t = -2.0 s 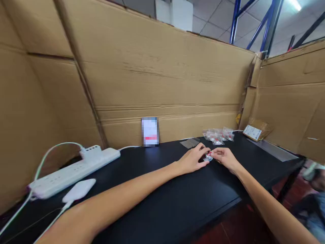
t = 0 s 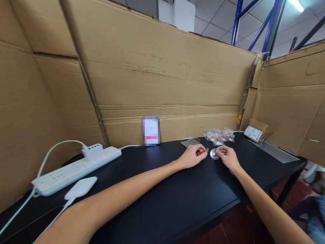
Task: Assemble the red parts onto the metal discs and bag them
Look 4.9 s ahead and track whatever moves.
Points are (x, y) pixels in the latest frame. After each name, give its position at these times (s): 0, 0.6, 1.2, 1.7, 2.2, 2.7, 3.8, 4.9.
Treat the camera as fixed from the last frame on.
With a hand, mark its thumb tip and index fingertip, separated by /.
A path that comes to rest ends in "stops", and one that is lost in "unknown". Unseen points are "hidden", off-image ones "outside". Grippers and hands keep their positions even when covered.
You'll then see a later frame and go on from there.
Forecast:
small red plastic part: (202, 152) (203, 156) (210, 154) (208, 155) (209, 166) stops
small red plastic part: (216, 154) hidden hidden hidden hidden (215, 156) (222, 157) (215, 165)
left hand: (207, 154)/(206, 153) (207, 146)/(208, 153) (212, 157)/(212, 153) (208, 157)/(205, 151) (208, 160)/(207, 157) (210, 161)/(209, 158) (211, 162)/(216, 158) (203, 152)/(203, 151)
right hand: (215, 151)/(216, 151) (210, 154)/(208, 151) (211, 158)/(209, 157) (213, 155)/(214, 161) (215, 163)/(215, 164) (216, 156)/(213, 157) (221, 148)/(221, 156) (219, 152)/(221, 153)

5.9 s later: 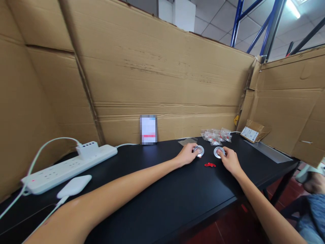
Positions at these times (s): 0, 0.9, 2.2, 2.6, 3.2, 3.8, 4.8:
shiny metal disc: (200, 151) (201, 155) (201, 156) (200, 152) (204, 150) (208, 153) (210, 156)
small red plastic part: (208, 165) (208, 165) (207, 164) (214, 150) (214, 153) (211, 155) (214, 156)
left hand: (202, 150)/(201, 153) (202, 155)/(199, 155) (201, 155)/(200, 153) (201, 151)/(201, 150) (203, 154)/(206, 152) (210, 160)/(215, 156) (208, 159)/(217, 156)
right hand: (218, 150)/(219, 156) (216, 155)/(217, 157) (207, 164)/(206, 165) (216, 150)/(213, 150) (212, 153)/(212, 153) (213, 156)/(210, 157) (213, 156)/(213, 159)

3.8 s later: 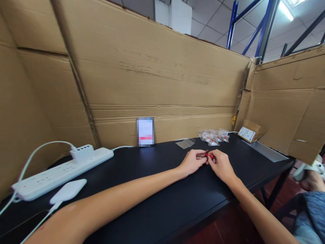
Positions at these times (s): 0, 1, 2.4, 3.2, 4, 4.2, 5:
small red plastic part: (209, 155) (211, 157) hidden (209, 155) (205, 155) (202, 154) (198, 152)
left hand: (208, 160)/(212, 157) (206, 160)/(214, 156) (210, 156)/(213, 157) (209, 155)/(206, 156) (207, 151)/(206, 152) (209, 156)/(207, 156) (200, 152)/(200, 152)
right hand: (210, 157)/(208, 158) (211, 156)/(210, 160) (211, 156)/(208, 159) (205, 161)/(206, 150) (206, 160)/(206, 150) (206, 161)/(205, 151) (212, 155)/(211, 157)

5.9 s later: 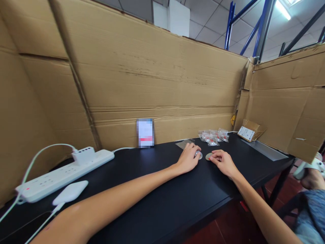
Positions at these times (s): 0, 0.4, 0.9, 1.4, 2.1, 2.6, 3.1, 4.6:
shiny metal disc: (209, 157) (206, 160) (205, 158) (200, 152) (206, 154) (207, 154) (208, 154) (208, 157)
left hand: (200, 153)/(202, 151) (207, 161)/(208, 157) (204, 157)/(208, 155) (202, 150)/(202, 151) (210, 154)/(209, 154) (211, 155)/(211, 155) stops
right hand: (210, 157)/(209, 159) (210, 157)/(209, 160) (213, 153)/(213, 152) (212, 152)/(215, 154) (210, 156)/(211, 153) (210, 157)/(208, 156) (212, 157)/(210, 157) (211, 158)/(207, 159)

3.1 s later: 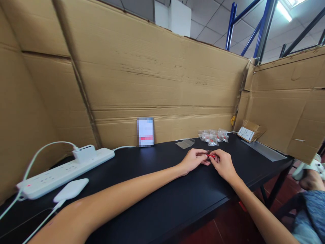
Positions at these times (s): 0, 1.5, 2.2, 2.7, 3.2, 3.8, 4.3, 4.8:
shiny metal disc: hidden hidden hidden hidden hidden (198, 154) (203, 154) (204, 153)
small red plastic part: hidden hidden hidden hidden hidden (196, 154) (202, 154) (205, 157)
small red plastic part: (212, 156) (212, 158) (211, 157) (209, 157) (212, 156) (212, 155) (214, 152) (208, 149)
left hand: (211, 156)/(212, 154) (211, 157)/(210, 156) (209, 158)/(206, 156) (209, 157)/(206, 155) (203, 153)/(204, 153) (199, 154)/(197, 151) (206, 154)/(204, 155) (207, 153)/(208, 157)
right hand: (212, 157)/(209, 157) (211, 158)/(207, 158) (206, 161)/(205, 152) (208, 161)/(211, 158) (210, 156)/(210, 156) (211, 154)/(211, 153) (215, 150)/(213, 150) (209, 157)/(204, 152)

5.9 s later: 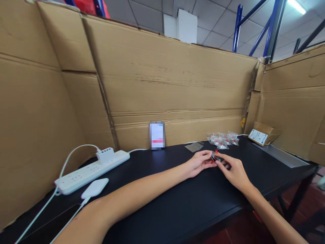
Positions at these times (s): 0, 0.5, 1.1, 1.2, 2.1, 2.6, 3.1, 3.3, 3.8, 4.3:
shiny metal disc: (213, 157) (214, 156) (216, 160) (215, 160) (215, 166) (216, 169) (215, 166) (215, 162) (215, 160) (218, 158)
shiny metal disc: (215, 157) (216, 157) (218, 160) (217, 160) (217, 166) (217, 169) (217, 167) (216, 165) (217, 160) (219, 159)
small red plastic part: (212, 162) (215, 160) (216, 162) (216, 161) (219, 167) (220, 169) (219, 168) (218, 167) (220, 161) (220, 161)
small red plastic part: (216, 152) (217, 152) (219, 157) (218, 157) (221, 163) (220, 163) (220, 163) (220, 161) (222, 158) (223, 157)
left hand: (213, 153)/(214, 153) (214, 153)/(217, 152) (216, 156)/(218, 153) (216, 157)/(218, 153) (218, 161)/(220, 158) (219, 166)/(222, 161) (218, 162)/(221, 164) (218, 157)/(221, 163) (215, 151)/(216, 157) (194, 144)/(188, 150)
right hand: (217, 162)/(214, 153) (218, 162)/(215, 153) (220, 158)/(221, 158) (220, 158)/(222, 160) (220, 165)/(214, 160) (218, 169)/(215, 169) (219, 167)/(219, 167) (219, 164)/(218, 166) (220, 160)/(219, 162) (221, 159)/(220, 159)

